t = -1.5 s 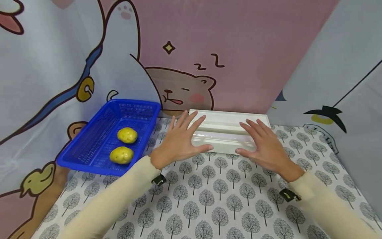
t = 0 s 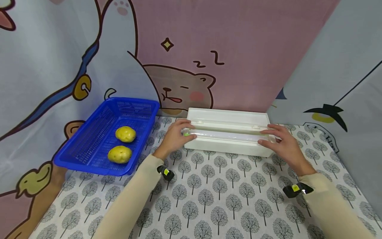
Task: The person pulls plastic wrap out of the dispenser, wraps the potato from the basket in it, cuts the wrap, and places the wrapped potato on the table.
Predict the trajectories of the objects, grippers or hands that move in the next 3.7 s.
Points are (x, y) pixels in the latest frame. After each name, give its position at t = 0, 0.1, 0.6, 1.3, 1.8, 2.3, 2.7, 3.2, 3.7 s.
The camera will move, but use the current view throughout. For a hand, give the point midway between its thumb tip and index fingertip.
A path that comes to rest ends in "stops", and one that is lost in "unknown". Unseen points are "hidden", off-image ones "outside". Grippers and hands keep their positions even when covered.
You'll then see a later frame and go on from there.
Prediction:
clear plastic wrap: (228, 135) (228, 135) (228, 135) (228, 136) (228, 136) (228, 135) (229, 135) (230, 132) (232, 127)
left hand: (199, 132) (200, 133) (202, 132) (201, 133) (201, 130) (199, 126) (199, 122) (199, 116) (201, 109)
right hand: (265, 137) (266, 138) (263, 137) (264, 139) (265, 135) (267, 131) (269, 127) (272, 121) (276, 115)

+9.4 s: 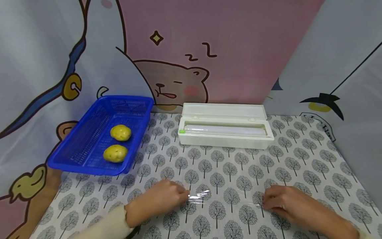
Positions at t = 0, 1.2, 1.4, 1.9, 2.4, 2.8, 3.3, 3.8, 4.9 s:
left hand: (191, 198) (189, 197) (189, 197) (188, 195) (187, 195) (187, 192) (185, 171) (164, 147) (122, 102)

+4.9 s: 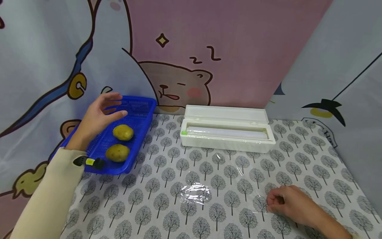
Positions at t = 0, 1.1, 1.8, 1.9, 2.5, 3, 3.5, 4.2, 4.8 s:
left hand: (126, 102) (125, 113) (128, 119) (128, 122) (127, 132) (129, 135) (129, 136) (129, 135) (125, 128)

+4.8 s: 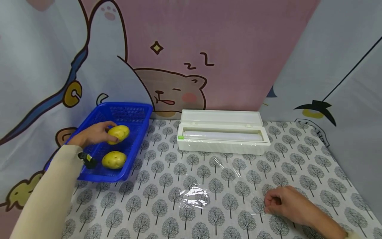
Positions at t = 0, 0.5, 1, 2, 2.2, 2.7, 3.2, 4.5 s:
yellow potato: (118, 133) (116, 128) (122, 125) (158, 131) (171, 136) (193, 147) (209, 158) (232, 186)
left hand: (122, 134) (121, 129) (126, 127) (162, 133) (175, 138) (197, 149) (213, 160) (235, 188)

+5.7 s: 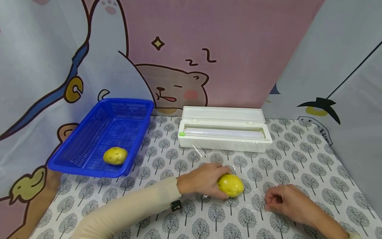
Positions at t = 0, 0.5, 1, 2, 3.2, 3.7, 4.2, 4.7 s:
left hand: (234, 188) (234, 187) (234, 186) (230, 183) (225, 199) (227, 199) (226, 193) (226, 193)
right hand: (271, 210) (258, 209) (252, 209) (253, 206) (252, 202) (252, 201) (251, 201) (250, 197)

